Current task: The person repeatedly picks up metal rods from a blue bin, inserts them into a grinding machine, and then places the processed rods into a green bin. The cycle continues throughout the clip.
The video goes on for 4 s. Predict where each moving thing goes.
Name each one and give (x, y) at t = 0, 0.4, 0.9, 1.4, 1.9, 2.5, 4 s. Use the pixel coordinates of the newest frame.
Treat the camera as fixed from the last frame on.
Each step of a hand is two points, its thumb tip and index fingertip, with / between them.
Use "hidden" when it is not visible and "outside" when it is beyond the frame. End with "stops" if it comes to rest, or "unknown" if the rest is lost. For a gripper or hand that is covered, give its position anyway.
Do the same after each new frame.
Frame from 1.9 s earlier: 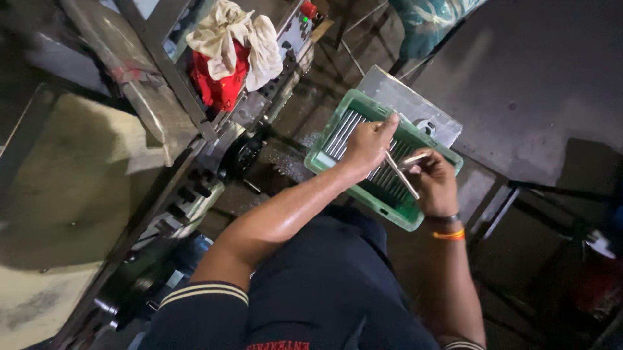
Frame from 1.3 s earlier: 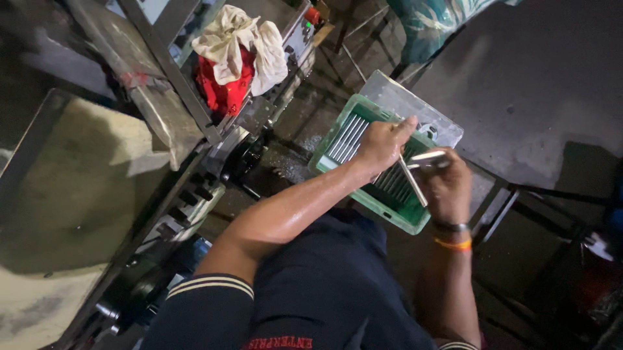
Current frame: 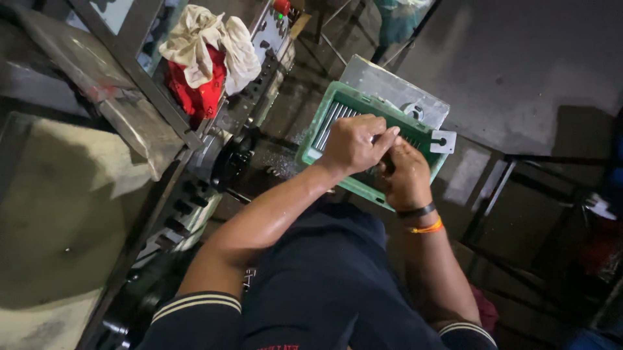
small metal drive clamp 1: (362, 121) (368, 119) (377, 116) (269, 162) (184, 321) outside outside
left hand: (397, 129)/(377, 139) (401, 131)/(377, 142) (365, 94)/(368, 106) (251, 147)/(259, 155) (169, 323)/(183, 325) outside outside
right hand: (398, 138)/(387, 144) (399, 133)/(391, 148) (387, 146)/(386, 140) (392, 151)/(395, 153) (383, 161)/(388, 154) (180, 314)/(175, 308) (220, 335)/(217, 338)

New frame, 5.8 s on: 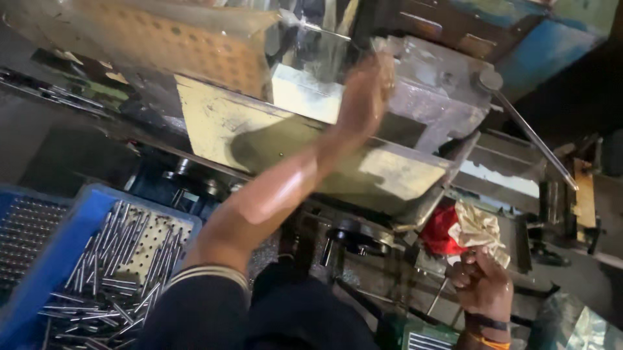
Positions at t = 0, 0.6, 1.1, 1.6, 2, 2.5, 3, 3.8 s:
steel rod 2: hidden (358, 65) (352, 52) (346, 39) (338, 39) hidden hidden hidden
steel rod 3: (333, 34) (341, 37) hidden hidden hidden hidden (539, 288) outside
small metal drive clamp 1: hidden hidden (312, 40) (314, 40) (307, 26) hidden hidden hidden
small metal drive clamp 2: (304, 21) (304, 21) hidden hidden hidden hidden hidden outside
long metal tailstock lever: (535, 138) (528, 127) (530, 128) (530, 132) (541, 146) (541, 146) hidden hidden
left hand: (384, 62)/(388, 84) (346, 55)/(343, 52) (332, 24)/(336, 31) (316, 26)/(321, 26) (316, 29)/(319, 32) (328, 1)/(332, 12) (564, 267)/(544, 286) outside
right hand: (476, 253)/(472, 261) (541, 172)/(579, 155) (546, 167)/(569, 174) (536, 175)/(581, 174) (501, 228)/(517, 212) (407, 290)/(416, 280) outside/(452, 333) outside

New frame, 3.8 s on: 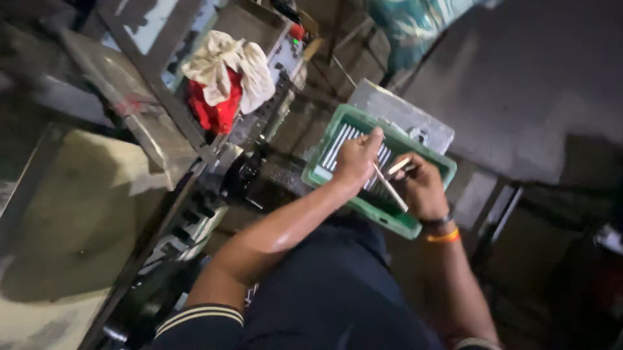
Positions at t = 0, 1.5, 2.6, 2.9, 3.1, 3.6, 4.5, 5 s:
steel rod 3: (389, 188) (361, 166) hidden hidden hidden hidden hidden hidden
slotted metal gauge: (400, 167) (442, 164) (444, 166) (444, 166) (444, 166) hidden hidden hidden
small metal drive clamp 2: (364, 141) (362, 164) (259, 160) (199, 241) (180, 297) outside outside outside
left hand: (379, 130)/(376, 157) (383, 161)/(373, 171) (242, 137)/(252, 151) (190, 223)/(202, 235) (174, 278)/(186, 284) outside outside outside
right hand: (400, 177)/(394, 165) (438, 163)/(435, 161) (396, 175)/(398, 176) (390, 191)/(393, 192) (378, 189)/(389, 182) (194, 342)/(189, 347) outside (146, 343)/(157, 342)

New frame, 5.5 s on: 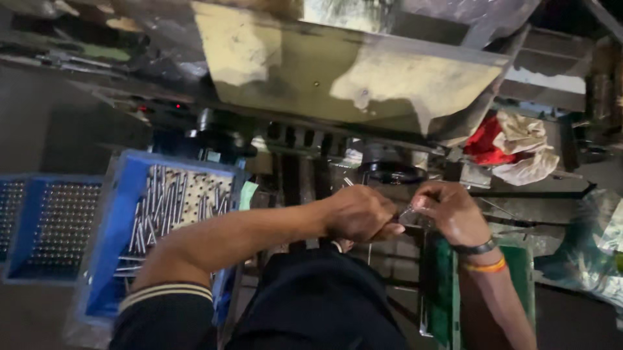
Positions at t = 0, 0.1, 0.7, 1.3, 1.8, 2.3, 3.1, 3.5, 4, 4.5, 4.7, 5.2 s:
steel rod 4: (352, 186) (360, 178) hidden hidden hidden hidden hidden hidden outside outside outside outside
thin hex key: (406, 212) (415, 205) (488, 209) hidden hidden (525, 68) hidden hidden hidden hidden hidden hidden
long metal tailstock lever: (605, 21) (605, 21) (605, 21) (605, 21) (605, 21) (605, 21) (583, 16) (585, 2) (586, 2) (587, 1) (590, 13) (594, 14)
left hand: (396, 230)/(375, 221) (414, 221)/(390, 214) (476, 11)/(452, 52) outside outside outside outside outside outside outside outside outside
right hand: (415, 200)/(418, 205) (425, 194)/(425, 203) (523, 168)/(514, 179) (529, 91)/(522, 100) (501, 74)/(494, 81) (503, 72)/(505, 67) (589, 63)/(621, 28) (580, 65)/(602, 48) unknown

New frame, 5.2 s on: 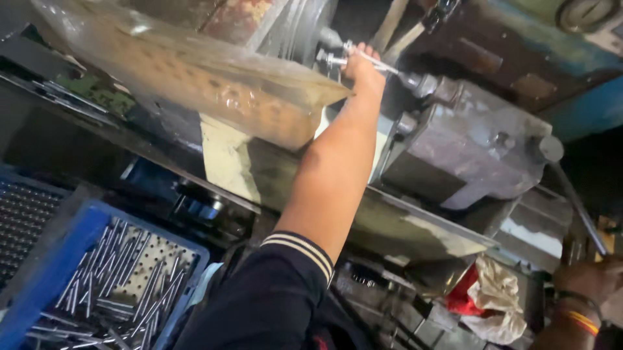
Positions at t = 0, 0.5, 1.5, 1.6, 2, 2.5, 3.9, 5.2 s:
left hand: (349, 41)/(356, 41) (347, 33)/(354, 40) outside outside outside outside outside outside
right hand: (566, 263)/(583, 266) (439, 310)/(450, 302) outside outside outside outside outside outside

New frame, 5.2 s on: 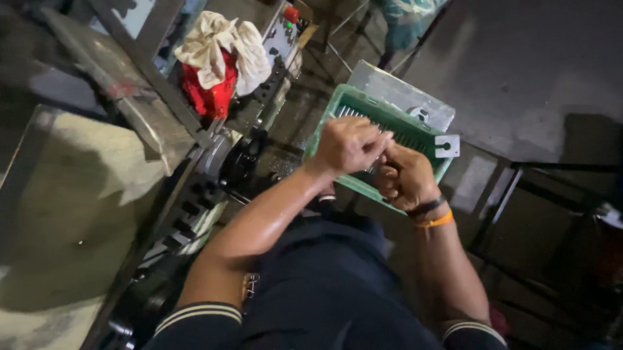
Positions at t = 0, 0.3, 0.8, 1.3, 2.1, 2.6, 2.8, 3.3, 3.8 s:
small metal drive clamp 1: hidden hidden (296, 123) (200, 279) outside outside outside outside hidden
thin hex key: hidden hidden hidden hidden hidden hidden hidden outside (214, 284)
left hand: (389, 132)/(366, 144) (366, 89)/(362, 105) (287, 108)/(291, 123) (181, 278)/(196, 278) outside outside outside outside (203, 341)/(210, 337)
right hand: (390, 139)/(383, 153) (372, 115)/(378, 127) (388, 155)/(395, 158) (282, 177)/(278, 169) outside outside outside outside (194, 278)/(199, 275)

